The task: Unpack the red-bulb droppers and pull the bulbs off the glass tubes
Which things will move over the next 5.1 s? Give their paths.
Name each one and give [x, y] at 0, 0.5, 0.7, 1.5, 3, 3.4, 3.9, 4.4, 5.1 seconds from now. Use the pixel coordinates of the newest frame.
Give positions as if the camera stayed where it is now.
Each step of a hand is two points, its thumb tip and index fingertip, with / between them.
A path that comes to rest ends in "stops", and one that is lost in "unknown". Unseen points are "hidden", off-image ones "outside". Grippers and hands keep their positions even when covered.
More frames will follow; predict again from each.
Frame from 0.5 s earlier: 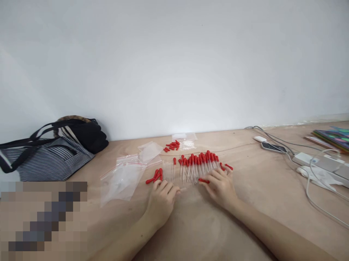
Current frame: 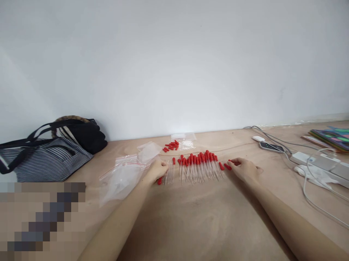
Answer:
red rubber bulb: [174, 161] [174, 161] [174, 161] [178, 163] [219, 166] [230, 163] [229, 164] [228, 165] [226, 167]
left hand: [168, 167]/[168, 172] [167, 167]/[167, 169] [168, 166]/[167, 165] [172, 171]/[171, 177] [173, 174]/[175, 176] [176, 167]/[177, 169] [182, 176]/[183, 173] [180, 210]/[185, 187] [180, 212]/[184, 190]
right hand: [229, 162]/[230, 164] [228, 163]/[228, 165] [229, 163]/[229, 166] [201, 181]/[199, 180] [216, 167]/[215, 167] [227, 162]/[226, 165] [224, 163]/[225, 165] [209, 162]/[210, 165] [193, 161]/[197, 165]

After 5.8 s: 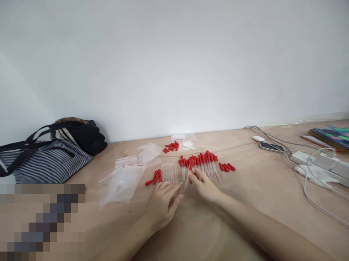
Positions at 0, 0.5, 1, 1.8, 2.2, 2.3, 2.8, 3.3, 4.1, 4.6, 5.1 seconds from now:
red rubber bulb: [191, 166] [199, 195] [197, 201] [217, 176] [229, 171] [230, 170] [226, 172] hidden hidden [226, 176] [226, 176]
clear glass dropper tube: [187, 181] [185, 197] [186, 200] [184, 195] [175, 182] [173, 176] [164, 168] hidden hidden hidden hidden
red rubber bulb: hidden hidden hidden hidden hidden hidden hidden hidden [181, 160] [190, 200] [190, 203]
left hand: [181, 196]/[184, 187] [177, 197]/[178, 198] [180, 200]/[179, 201] [176, 195]/[176, 197] [170, 187]/[171, 188] [169, 181]/[169, 182] [165, 175]/[165, 178] [172, 172]/[170, 173] [184, 169]/[181, 169] [179, 200]/[176, 203] [178, 203]/[177, 204]
right hand: [187, 172]/[189, 179] [196, 201]/[195, 198] [198, 201]/[196, 201] [215, 176]/[214, 176] [223, 171]/[227, 174] [224, 170]/[228, 173] [225, 170]/[227, 173] [225, 170]/[227, 173] [226, 168]/[227, 172] [190, 205]/[187, 195] [194, 204]/[192, 204]

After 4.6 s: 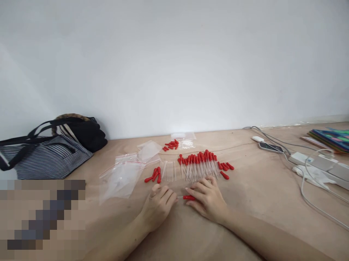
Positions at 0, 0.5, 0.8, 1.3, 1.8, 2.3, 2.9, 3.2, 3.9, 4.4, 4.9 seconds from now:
red rubber bulb: [189, 197] [188, 201] [199, 191] [229, 165] [232, 166] hidden hidden hidden hidden hidden hidden
clear glass dropper tube: [179, 197] [181, 200] [172, 189] [171, 167] [174, 173] hidden hidden hidden hidden hidden hidden
red rubber bulb: hidden hidden hidden hidden hidden [180, 161] [186, 179] [186, 193] [196, 190] [235, 167] [236, 170]
clear glass dropper tube: hidden hidden hidden hidden hidden hidden [176, 182] [179, 193] [173, 189] [177, 167] hidden
left hand: [177, 197]/[174, 200] [176, 200]/[175, 201] [166, 189]/[168, 193] [171, 168]/[171, 171] [174, 166]/[173, 168] [183, 165]/[179, 168] [173, 182]/[171, 188] [173, 194]/[173, 195] [167, 190]/[169, 193] [175, 167]/[177, 169] [177, 166]/[179, 165]
right hand: [188, 202]/[186, 192] [192, 201]/[190, 201] [200, 191]/[196, 188] [224, 164]/[223, 165] [229, 165]/[229, 168] [226, 167]/[230, 172] [199, 186]/[198, 175] [188, 193]/[184, 191] [199, 188]/[198, 192] [228, 167]/[229, 168] [228, 172]/[232, 176]

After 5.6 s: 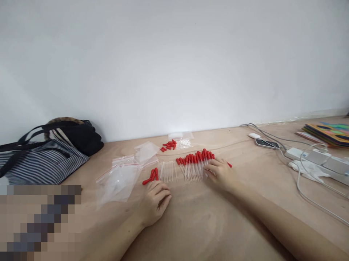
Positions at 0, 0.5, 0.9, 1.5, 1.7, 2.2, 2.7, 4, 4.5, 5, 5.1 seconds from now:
red rubber bulb: hidden hidden [184, 161] [198, 173] [194, 188] [197, 194] [221, 168] [230, 170] hidden hidden hidden
clear glass dropper tube: hidden hidden hidden [188, 177] [188, 189] [190, 197] [169, 172] hidden hidden hidden hidden
left hand: [170, 194]/[172, 197] [178, 177]/[178, 179] [187, 165]/[183, 169] [182, 176]/[183, 181] [179, 190]/[183, 194] [182, 197]/[185, 204] [166, 177]/[168, 182] [180, 205]/[183, 198] [175, 207]/[180, 199] stops
right hand: [206, 169]/[204, 171] [205, 165]/[200, 166] [220, 170]/[215, 169] [205, 179]/[201, 169] [197, 188]/[192, 185] [200, 192]/[197, 194] [220, 169]/[218, 168] [226, 171]/[228, 172] [230, 166]/[229, 168] [233, 172]/[235, 174] [233, 171]/[236, 174]

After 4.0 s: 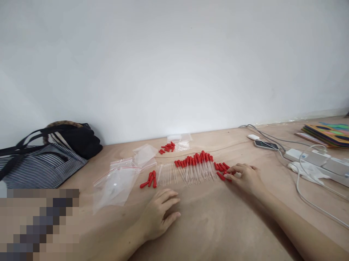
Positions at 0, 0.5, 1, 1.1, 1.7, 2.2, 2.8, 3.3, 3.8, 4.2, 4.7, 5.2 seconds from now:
red rubber bulb: hidden hidden hidden hidden hidden [185, 162] [191, 198] [190, 200] [215, 173] [231, 163] [231, 168] hidden
clear glass dropper tube: hidden hidden hidden hidden hidden hidden [180, 198] [182, 200] [165, 175] [171, 168] hidden hidden
left hand: [178, 209]/[180, 202] [173, 211]/[178, 202] [174, 211]/[179, 202] [174, 211]/[179, 202] [176, 190]/[177, 189] [188, 167]/[185, 169] [174, 196]/[173, 199] [175, 200]/[175, 204] [160, 181]/[161, 185] [169, 171]/[170, 175] [171, 170]/[171, 170] [174, 202]/[173, 206]
right hand: [225, 173]/[227, 175] [228, 168]/[228, 170] [232, 174]/[234, 177] [232, 173]/[235, 176] [210, 170]/[209, 172] [216, 171]/[216, 174] [192, 201]/[189, 190] [195, 199]/[193, 202] [214, 173]/[213, 172] [231, 165]/[230, 165] [230, 167]/[231, 170] [231, 166]/[232, 168]

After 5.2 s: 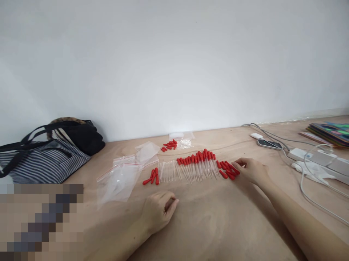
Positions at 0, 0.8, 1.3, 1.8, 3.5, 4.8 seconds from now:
red rubber bulb: [213, 156] [214, 157] [207, 152] [201, 186] [235, 168] hidden
clear glass dropper tube: [216, 169] [216, 170] [210, 169] [187, 189] [168, 167] hidden
left hand: [177, 199]/[176, 203] [174, 199]/[174, 204] [176, 196]/[178, 199] [182, 190]/[182, 193] [167, 169]/[170, 170] [172, 195]/[173, 199]
right hand: [234, 164]/[234, 167] [208, 158]/[213, 165] [207, 159]/[208, 166] [191, 190]/[190, 190] [233, 167]/[231, 167] [207, 154]/[212, 160]

